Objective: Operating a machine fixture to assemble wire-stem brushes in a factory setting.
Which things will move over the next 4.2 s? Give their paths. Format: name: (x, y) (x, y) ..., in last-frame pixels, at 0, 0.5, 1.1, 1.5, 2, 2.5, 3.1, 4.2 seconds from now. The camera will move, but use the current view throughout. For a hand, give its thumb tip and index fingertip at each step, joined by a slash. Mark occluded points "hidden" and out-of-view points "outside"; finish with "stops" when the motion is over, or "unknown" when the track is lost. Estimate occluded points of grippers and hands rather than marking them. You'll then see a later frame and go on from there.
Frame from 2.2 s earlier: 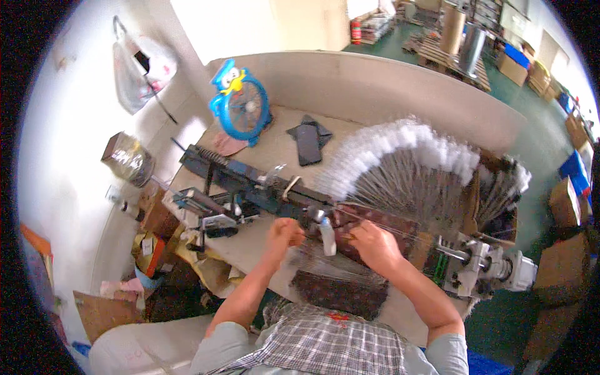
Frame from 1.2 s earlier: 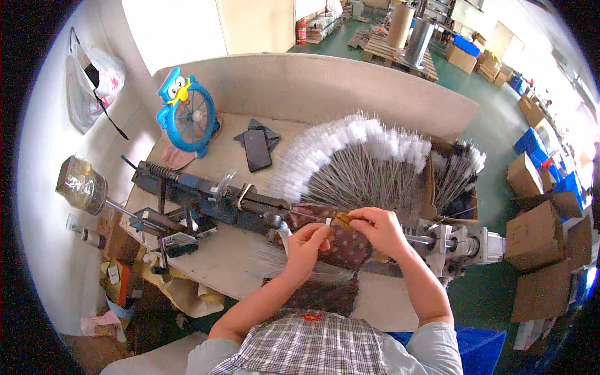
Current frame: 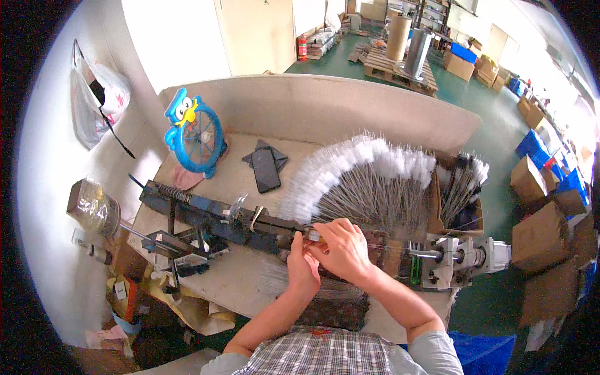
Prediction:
white-handled clamp lever: (302, 258) (302, 258) (302, 258) (302, 258) (302, 258) (302, 258) (302, 258) (315, 252)
white bristle tuft: (313, 235) (319, 237) (314, 238) (316, 236) (318, 235) (318, 239) (329, 237) (329, 237)
thin wire brush stem: (386, 247) (386, 247) (386, 247) (386, 247) (386, 247) (367, 248) (363, 244) (363, 244)
left hand: (298, 233)/(315, 232) (314, 241)/(315, 238) (302, 237)/(313, 235) (317, 240)/(317, 239) (319, 238)/(318, 236) (284, 238)/(313, 233) (267, 263)/(272, 258) (324, 248)/(329, 254)
right hand: (313, 246)/(318, 230) (330, 249)/(329, 237) (318, 246)/(317, 230) (330, 245)/(329, 235) (328, 243)/(326, 231) (343, 250)/(344, 247) (362, 289)/(362, 286) (370, 291)/(368, 282)

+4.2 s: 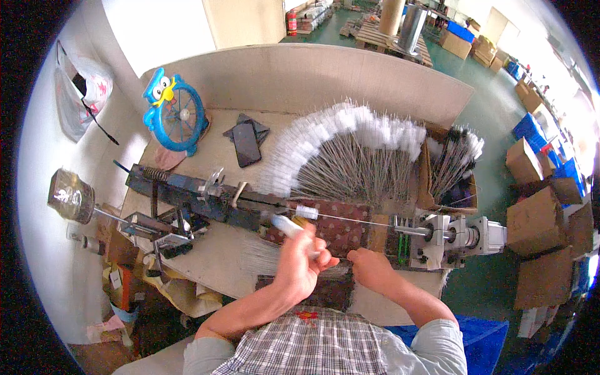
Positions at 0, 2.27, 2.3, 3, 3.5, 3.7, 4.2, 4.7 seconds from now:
white-handled clamp lever: (289, 228) (285, 240) (283, 237) (274, 231) (274, 231) (274, 231) (274, 231) hidden
small brass bristle clip: (300, 221) (300, 221) (300, 221) (305, 236) (325, 226) (330, 210) (335, 222) (304, 213)
white bristle tuft: hidden hidden hidden (190, 224) (222, 234) (307, 222) (310, 212) (293, 207)
left hand: (301, 222)/(308, 229) (288, 234)/(286, 231) (286, 232)/(285, 227) (193, 234)/(200, 237) (226, 242)/(228, 243) (303, 231)/(310, 232) (307, 217)/(312, 217) (291, 212)/(301, 220)
right hand: (357, 269)/(354, 259) (316, 229)/(311, 223) (319, 237)/(314, 230) (312, 240)/(308, 229) (338, 227)/(333, 219) (341, 215)/(341, 207) (347, 227)/(345, 216) (305, 208)/(308, 208)

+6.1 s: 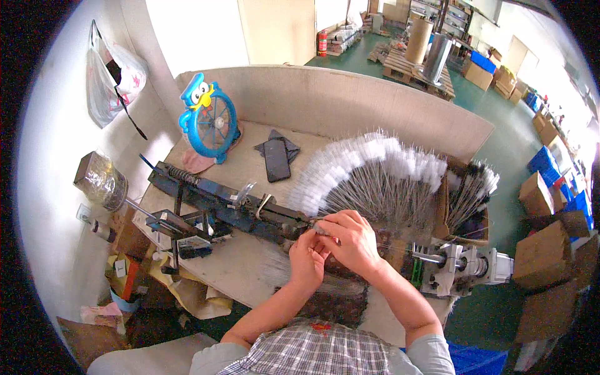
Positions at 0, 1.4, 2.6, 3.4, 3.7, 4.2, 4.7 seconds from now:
white-handled clamp lever: (304, 248) (304, 248) (304, 248) (291, 236) (278, 236) stops
black bristle dispenser lever: (175, 256) (175, 256) (161, 254) (181, 256) stops
white bristle tuft: (321, 228) (323, 229) (344, 234) (344, 234) (344, 234) hidden hidden
thin wire brush stem: (391, 247) (370, 240) (372, 244) (372, 244) (372, 244) hidden hidden
left hand: (310, 231)/(319, 230) (297, 226)/(317, 226) (153, 255)/(161, 258) (278, 222)/(295, 231) (352, 271)/(359, 279) (400, 232)/(400, 231) (346, 253)/(352, 246)
right hand: (326, 238)/(323, 227) (340, 238)/(342, 228) (373, 287)/(377, 284) (383, 290)/(379, 284) (386, 295)/(380, 285) (447, 302)/(446, 297) (417, 239)/(413, 232)

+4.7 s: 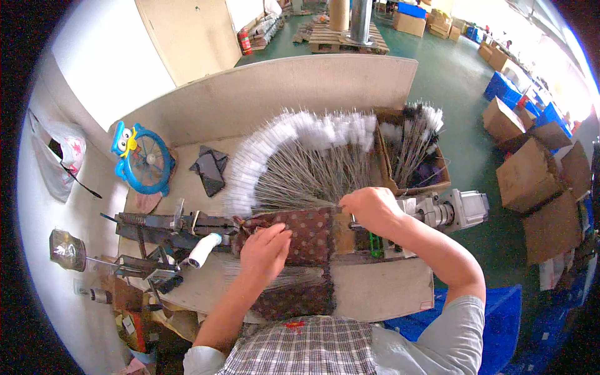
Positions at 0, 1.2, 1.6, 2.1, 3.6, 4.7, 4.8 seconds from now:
white-handled clamp lever: (203, 249) (201, 254) (243, 255) (234, 250) (228, 251) stops
small brass bristle clip: hidden hidden hidden hidden (298, 233) (268, 230) hidden
white bristle tuft: hidden hidden hidden hidden (273, 227) (224, 231) (228, 231)
thin wire brush stem: (314, 210) (274, 233) (265, 234) (287, 228) (280, 234) stops
left hand: (286, 243)/(290, 236) (216, 255)/(226, 255) (258, 250)/(254, 259) (261, 256)/(253, 253) (285, 233)/(290, 231) (235, 232)/(254, 227) (238, 235)/(251, 231)
right hand: (353, 208)/(346, 202) (245, 230)/(249, 227) (249, 230)/(253, 226) (267, 238)/(263, 232) (300, 233)/(297, 225) (254, 235)/(255, 220) (252, 237)/(251, 221)

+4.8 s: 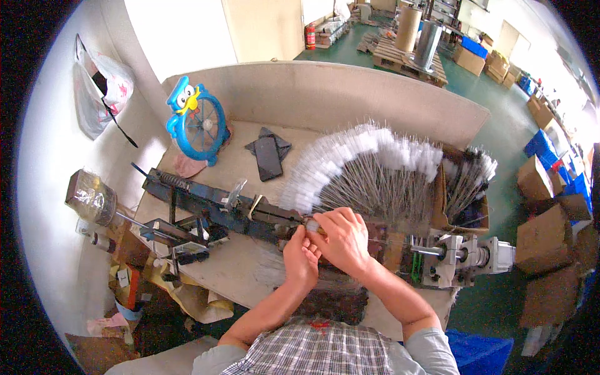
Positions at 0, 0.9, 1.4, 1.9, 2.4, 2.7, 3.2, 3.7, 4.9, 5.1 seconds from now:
white-handled clamp lever: (315, 247) (315, 247) (315, 247) (315, 247) (315, 247) (315, 247) (315, 247) (298, 233) (265, 239) (265, 239)
white bristle tuft: (312, 226) (315, 227) (314, 226) (315, 229) (334, 229) (334, 229) (334, 229) (334, 229) hidden hidden
thin wire brush stem: (382, 242) (382, 242) (382, 242) (362, 242) (369, 238) (369, 238) (369, 238) (369, 238) hidden hidden
left hand: (297, 228)/(311, 228) (311, 232)/(314, 230) (318, 231)/(319, 227) (285, 228)/(313, 225) (296, 246)/(304, 238) (185, 261)/(194, 263) (185, 265)/(191, 263) (302, 237)/(313, 242) (343, 232)/(352, 223) (309, 269)/(311, 259)
right hand: (315, 235)/(320, 219) (328, 239)/(324, 225) (330, 237)/(330, 225) (342, 244)/(343, 236) (359, 259)/(356, 248) (379, 287)/(376, 281) (394, 292)/(388, 286) (386, 291)/(382, 282) (398, 246)/(396, 243) (348, 242)/(350, 237)

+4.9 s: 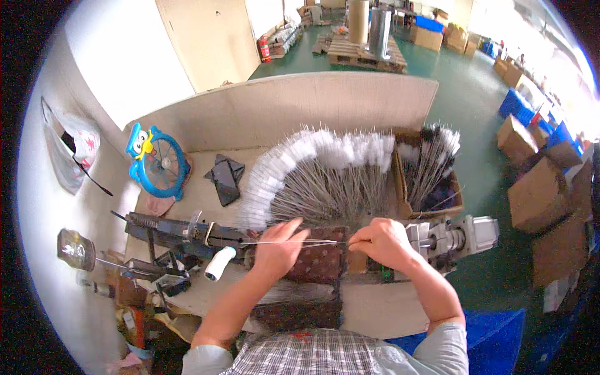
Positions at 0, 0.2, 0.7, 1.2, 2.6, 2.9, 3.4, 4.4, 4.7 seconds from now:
white-handled clamp lever: (220, 262) (220, 262) (230, 261) (264, 266) (257, 263) (257, 263) hidden hidden hidden
small brass bristle clip: (279, 248) (279, 248) (279, 248) (279, 248) (290, 244) (305, 247) hidden hidden hidden
white bristle tuft: hidden hidden hidden hidden (272, 260) (300, 240) (267, 239) stops
thin wire brush stem: (305, 242) (294, 248) (313, 246) (298, 245) (338, 247) stops
left hand: (298, 241)/(306, 230) (273, 283)/(273, 273) (233, 255)/(248, 260) (270, 258)/(274, 257) (262, 268)/(269, 269) (297, 247)/(302, 245) (265, 245)/(272, 247) stops
right hand: (355, 245)/(353, 242) (297, 251)/(300, 246) (262, 242)/(266, 240) (285, 256)/(278, 250) (304, 245)/(301, 235) (315, 247)/(313, 239) (277, 236)/(278, 230) (274, 250)/(269, 242) (277, 251)/(270, 240)

